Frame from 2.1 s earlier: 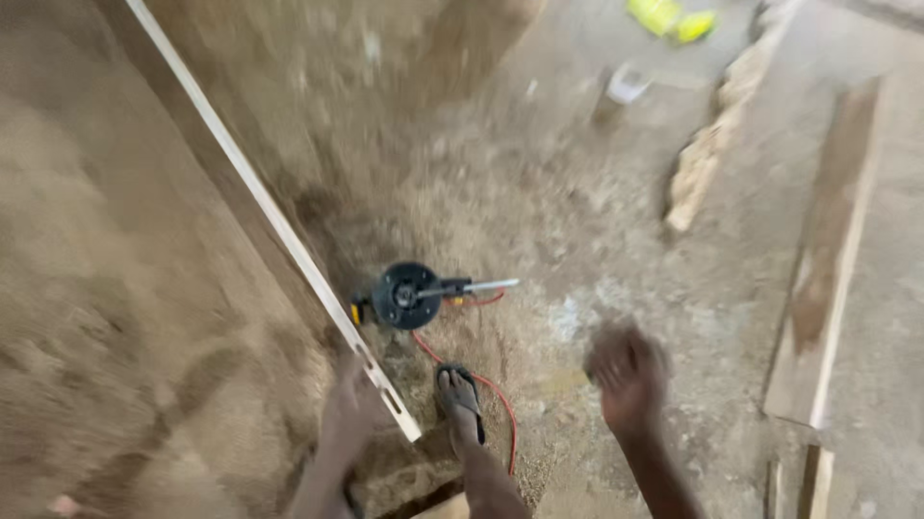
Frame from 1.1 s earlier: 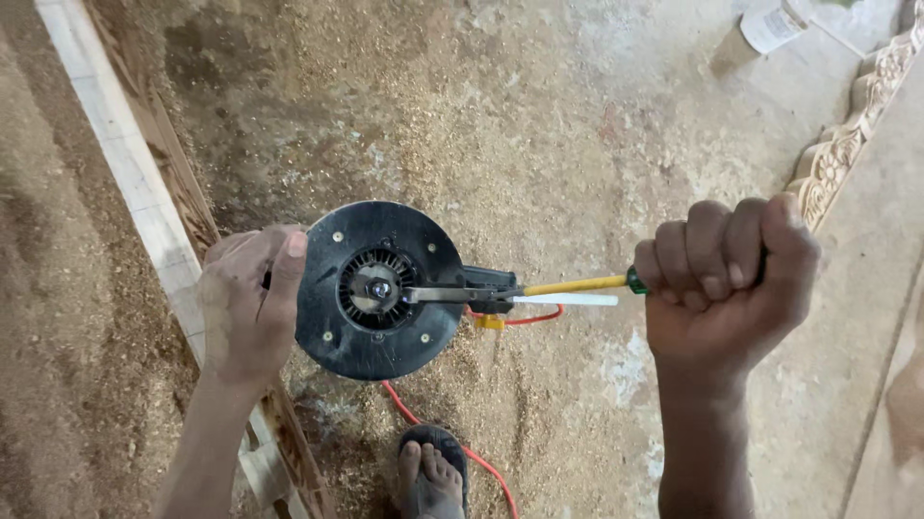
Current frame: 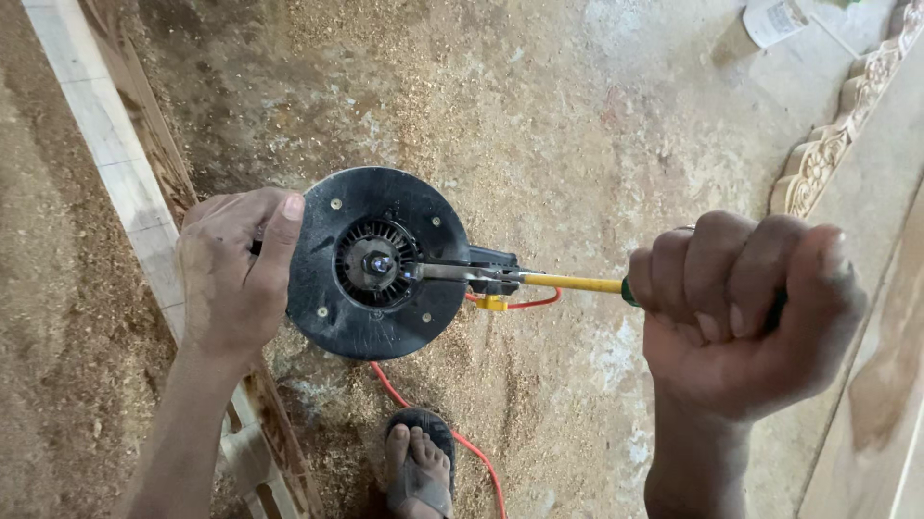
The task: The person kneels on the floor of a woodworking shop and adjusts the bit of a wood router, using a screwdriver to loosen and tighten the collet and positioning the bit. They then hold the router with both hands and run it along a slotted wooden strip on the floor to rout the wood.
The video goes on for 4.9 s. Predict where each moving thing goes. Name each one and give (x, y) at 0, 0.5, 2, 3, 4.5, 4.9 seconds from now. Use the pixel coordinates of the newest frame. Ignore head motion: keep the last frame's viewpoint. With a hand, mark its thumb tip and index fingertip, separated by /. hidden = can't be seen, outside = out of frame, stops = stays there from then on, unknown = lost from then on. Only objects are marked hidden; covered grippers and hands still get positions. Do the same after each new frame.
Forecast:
black and yellow wood router: (378, 264) (382, 265) (384, 275) (378, 287) stops
yellow screwdriver with green handle: (618, 287) (639, 241) (602, 278) (615, 311) (619, 305) (600, 277)
left hand: (296, 198)/(304, 201) (307, 205)/(309, 205) (317, 212)/(316, 208) (304, 227)/(306, 227) (404, 304)/(405, 279) (406, 302)/(406, 276)
right hand: (840, 241)/(751, 327) (857, 133)/(784, 232) (854, 262)/(736, 324) (798, 335)/(763, 366) (709, 376)/(750, 293) (789, 291)/(753, 289)

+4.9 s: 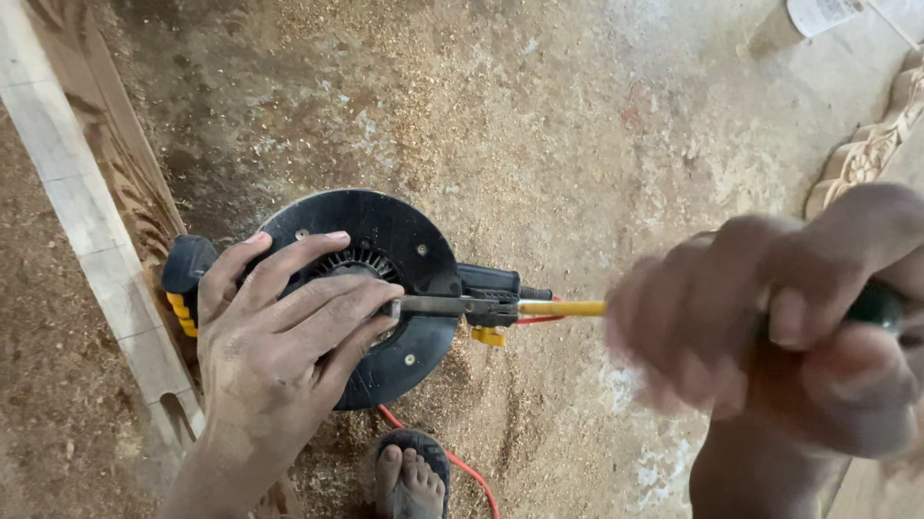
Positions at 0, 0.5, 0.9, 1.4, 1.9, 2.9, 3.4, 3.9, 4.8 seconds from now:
black and yellow wood router: (364, 296) (360, 300) (360, 309) (341, 316) (331, 324) (325, 319) (306, 335) (310, 333) (294, 340)
yellow screwdriver with green handle: (601, 308) (620, 322) (628, 361) (507, 359) (553, 388) (599, 348) hidden hidden (571, 356)
left hand: (388, 315)/(388, 287) (385, 324)/(387, 293) (382, 336)/(387, 305) (379, 340)/(378, 309) (288, 292)/(270, 208) (251, 280)/(240, 223) (362, 456)/(314, 290) (347, 454)/(321, 311) (391, 441)/(348, 331)
right hand: (841, 352)/(790, 337) (797, 334)/(758, 362) (795, 380)/(751, 442) outside/(737, 515) (715, 448)/(755, 409) (853, 362)/(736, 402) (391, 418)/(406, 330) (355, 397)/(345, 315) (725, 359)/(642, 365)

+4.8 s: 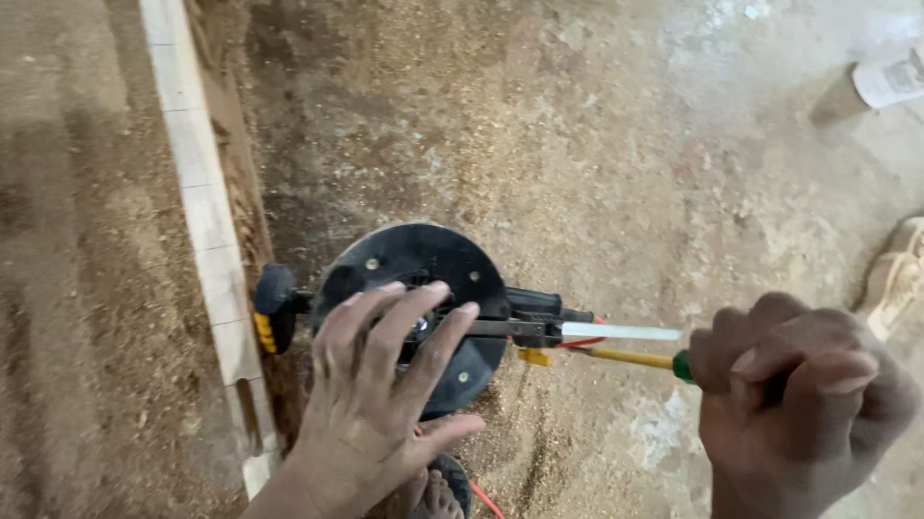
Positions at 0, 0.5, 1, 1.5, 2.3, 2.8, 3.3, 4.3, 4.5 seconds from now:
yellow screwdriver with green handle: (671, 363) (702, 381) (683, 366) (693, 370) (703, 370) (711, 379) (692, 354) (709, 325) (717, 335)
left hand: (481, 428)/(467, 315) (465, 427)/(460, 327) (469, 428)/(464, 324) (473, 426)/(466, 320) (475, 427)/(471, 316) (470, 420)/(466, 317) (474, 419)/(466, 313) (483, 419)/(478, 299) (487, 422)/(487, 310)
right hand: (842, 372)/(741, 381) (850, 450)/(894, 476) (786, 446)/(860, 456) (762, 444)/(875, 457) outside/(923, 465) (906, 426)/outside outside/(920, 433) (777, 356)/(750, 290) (792, 352)/(803, 307)

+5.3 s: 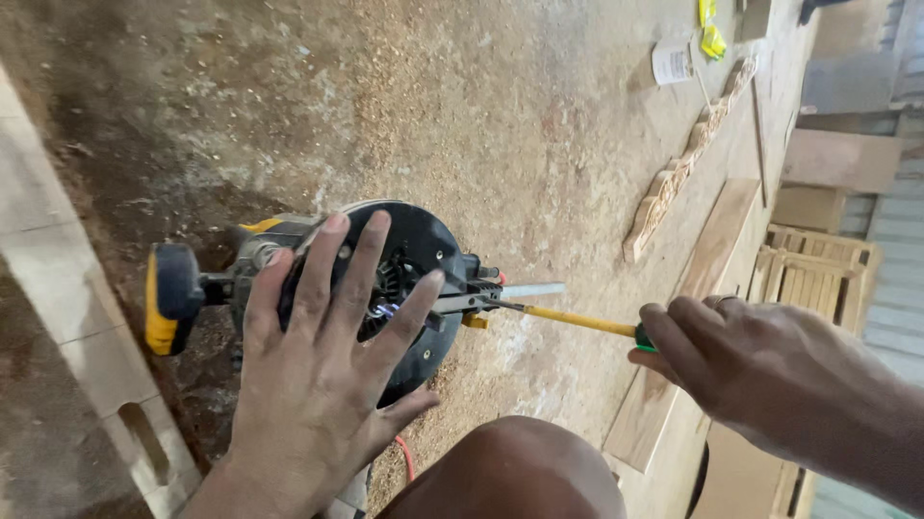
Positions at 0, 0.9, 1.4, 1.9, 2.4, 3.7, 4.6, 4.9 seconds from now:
black and yellow wood router: (354, 298) (353, 308) (354, 307) (357, 308) (351, 320) (351, 325) (372, 299) (357, 313)
yellow screwdriver with green handle: (630, 330) (640, 359) (613, 324) (599, 322) (608, 345) (594, 336) (605, 324) (634, 363)
left hand: (436, 403)/(438, 272) (318, 284)/(334, 256) (404, 448)/(419, 307) (371, 432)/(399, 306) (367, 439)/(396, 330) (372, 436)/(429, 337) (384, 349)/(426, 307) (358, 388)/(413, 301)
right hand: (658, 380)/(671, 329) (643, 385)/(676, 384) (617, 364)/(665, 356) (607, 362)/(654, 351) (619, 384)/(657, 387) (647, 365)/(636, 310) (616, 349)/(628, 323) (637, 392)/(643, 363)

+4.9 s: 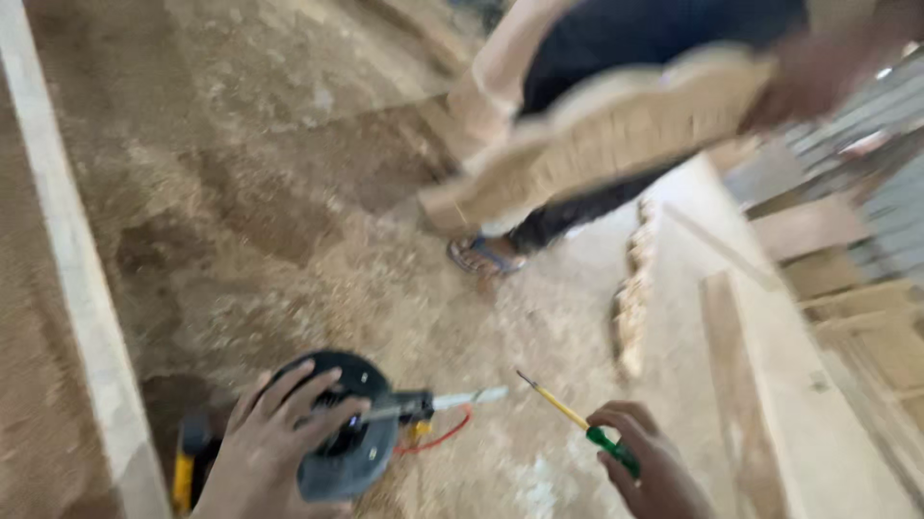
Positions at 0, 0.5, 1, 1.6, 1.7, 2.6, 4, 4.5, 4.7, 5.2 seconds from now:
black and yellow wood router: (329, 428) (322, 421) (317, 425) (317, 428) (317, 427) (321, 422) (280, 354) (320, 405) (315, 417) (302, 417)
yellow screwdriver with green handle: (585, 425) (546, 406) (486, 363) (475, 367) (495, 380) outside hidden outside stops
left hand: (346, 503)/(360, 402) (328, 515)/(343, 400) outside/(340, 408) outside/(340, 413) outside/(342, 411) (333, 505)/(335, 386) (99, 428)/(109, 401) (401, 462)/(419, 374) (331, 481)/(349, 344) outside/(316, 391)
right hand: (599, 450)/(591, 422) (622, 358)/(591, 375) (547, 306)/(521, 346) (552, 310)/(521, 344) (572, 317)/(540, 352) outside/(368, 509) (430, 301)/(403, 315) (391, 440)/(398, 427) (372, 433)/(379, 429) (376, 428)/(393, 442)

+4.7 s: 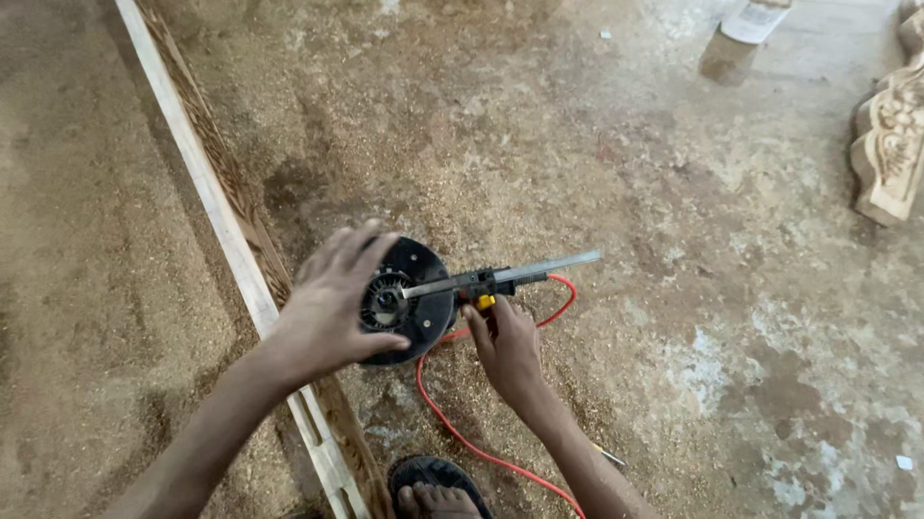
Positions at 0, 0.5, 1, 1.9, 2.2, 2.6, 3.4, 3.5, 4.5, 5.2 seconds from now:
black and yellow wood router: (396, 300) (391, 302) (390, 300) (389, 302) (390, 301) (392, 300) (394, 330) (396, 333) stops
left hand: (410, 353)/(397, 226) (375, 403)/(390, 277) (390, 387)/(389, 267) (405, 383)/(341, 260) (405, 379)/(342, 263) (399, 378)/(337, 254) (392, 415)/(357, 277) (393, 423)/(360, 279) (401, 404)/(361, 278) (400, 403)/(359, 282)
right hand: (468, 313)/(478, 309) (474, 308)/(495, 321) (473, 308)/(497, 318) (490, 287)/(471, 294) (496, 286)/(475, 302) (507, 278)/(480, 305) (512, 311)/(509, 348) (511, 315)/(509, 349) (508, 326)/(515, 358) (499, 337)/(510, 346)

